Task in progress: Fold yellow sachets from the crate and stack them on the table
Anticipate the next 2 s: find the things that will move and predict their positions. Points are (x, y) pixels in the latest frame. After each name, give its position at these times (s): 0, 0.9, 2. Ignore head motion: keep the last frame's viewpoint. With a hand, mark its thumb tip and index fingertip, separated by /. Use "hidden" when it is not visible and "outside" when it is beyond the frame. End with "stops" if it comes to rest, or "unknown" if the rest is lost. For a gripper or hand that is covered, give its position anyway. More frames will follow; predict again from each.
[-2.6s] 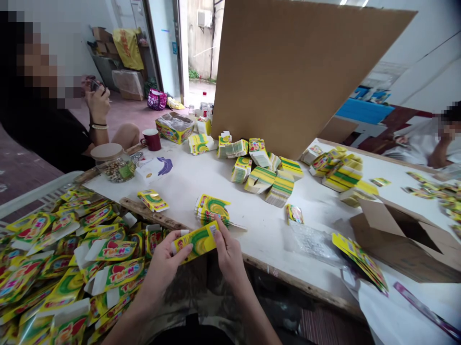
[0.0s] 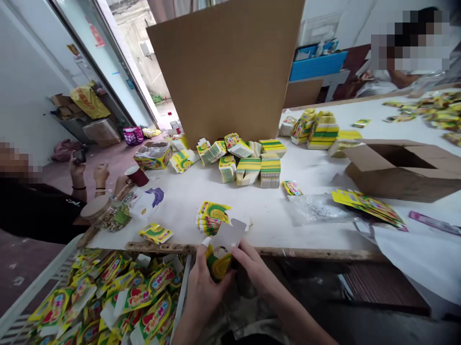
yellow printed sachet carton: (221, 254) (219, 253) (210, 253)
left hand: (230, 268)/(207, 243) (217, 263)/(206, 245) (205, 248)/(192, 235)
right hand: (230, 247)/(220, 239) (233, 254)/(226, 228) (227, 259)/(218, 253)

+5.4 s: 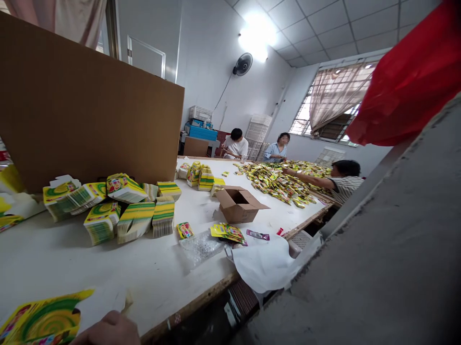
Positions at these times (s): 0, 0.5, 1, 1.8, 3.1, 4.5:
yellow printed sachet carton: (43, 321) (44, 320) (54, 320) (46, 320) outside outside

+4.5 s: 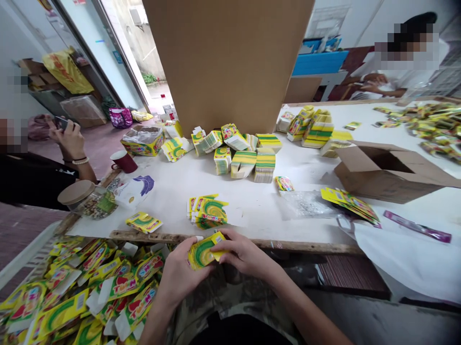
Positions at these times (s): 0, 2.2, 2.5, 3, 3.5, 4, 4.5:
yellow printed sachet carton: hidden (215, 210) (213, 211) (218, 207) (184, 247) (194, 238) (206, 239)
left hand: (212, 262)/(202, 242) (108, 268)/(87, 269) (150, 270)/(138, 259) (108, 265)/(89, 273) unknown
right hand: (218, 258)/(209, 251) (224, 221)/(221, 207) (225, 221)/(222, 207) (226, 221)/(231, 203) (205, 263)/(200, 233) (205, 258)/(205, 241) (225, 238)/(214, 236)

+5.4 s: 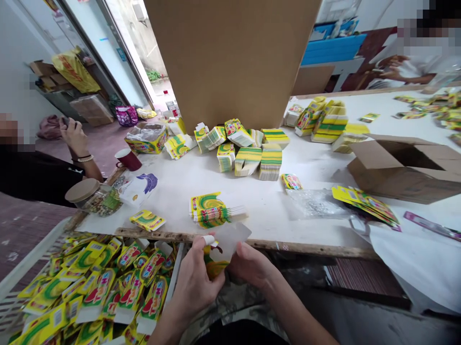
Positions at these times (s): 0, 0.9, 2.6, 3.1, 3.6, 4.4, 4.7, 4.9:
yellow printed sachet carton: (218, 254) (210, 244) (134, 260) hidden hidden hidden hidden hidden
yellow printed sachet carton: hidden hidden hidden (204, 202) (182, 222) (200, 221) (214, 223) (220, 226)
left hand: (220, 264)/(213, 238) (212, 253)/(194, 234) (121, 251)/(110, 256) (176, 238)/(167, 223) (155, 225)/(190, 208) (208, 244)/(199, 211) (215, 233)/(202, 211) (220, 237)/(214, 215)
right hand: (234, 247)/(211, 237) (226, 251)/(216, 231) (231, 219)/(228, 214) (221, 211)/(222, 205) (195, 245)/(199, 226) (208, 229)/(200, 225) (228, 206)/(220, 201) (213, 215)/(208, 205)

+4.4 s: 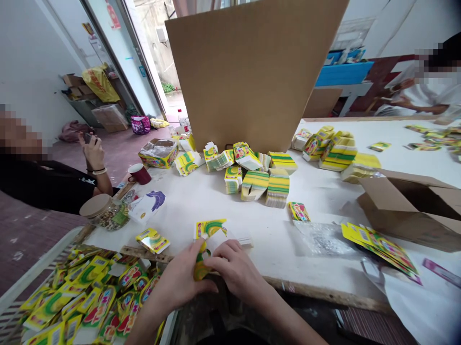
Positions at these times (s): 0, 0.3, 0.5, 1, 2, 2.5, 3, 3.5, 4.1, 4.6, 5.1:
yellow printed sachet carton: (205, 257) (219, 257) (225, 262) (211, 261) (208, 260) (209, 251) (212, 250) (203, 255) (192, 268) hidden hidden
left hand: (212, 284)/(205, 243) (219, 267)/(207, 242) (224, 273)/(219, 249) (213, 271)/(206, 249) (210, 274)/(202, 244) (200, 248)/(190, 239) (204, 246)/(198, 238) (197, 251)/(193, 246) (172, 264)/(170, 260) (195, 236)/(183, 227) (204, 225)/(193, 217)
right hand: (213, 267)/(206, 262) (234, 243)/(225, 233) (219, 253)/(214, 237) (219, 269)/(211, 241) (217, 275)/(208, 262) (223, 262)/(216, 250) (223, 255)/(219, 234) (217, 251)/(213, 233) (222, 246)/(225, 228) (242, 245)/(244, 224) (227, 225)/(224, 216)

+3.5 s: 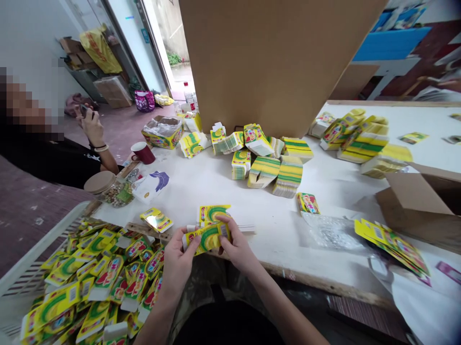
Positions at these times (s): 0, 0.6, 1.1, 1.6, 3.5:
yellow printed sachet carton: (206, 239) (194, 250) hidden hidden hidden
small stack of flat yellow cartons: (216, 217) (216, 217) (219, 220) (213, 209) (213, 204)
left hand: (200, 234)/(196, 228) (175, 244)/(173, 240) (199, 219)/(187, 209) (208, 208)/(197, 199) (204, 229)/(208, 214)
right hand: (221, 235)/(217, 218) (226, 231)/(230, 214) (245, 231)/(249, 210) (231, 211)/(230, 201) (218, 239)/(221, 228)

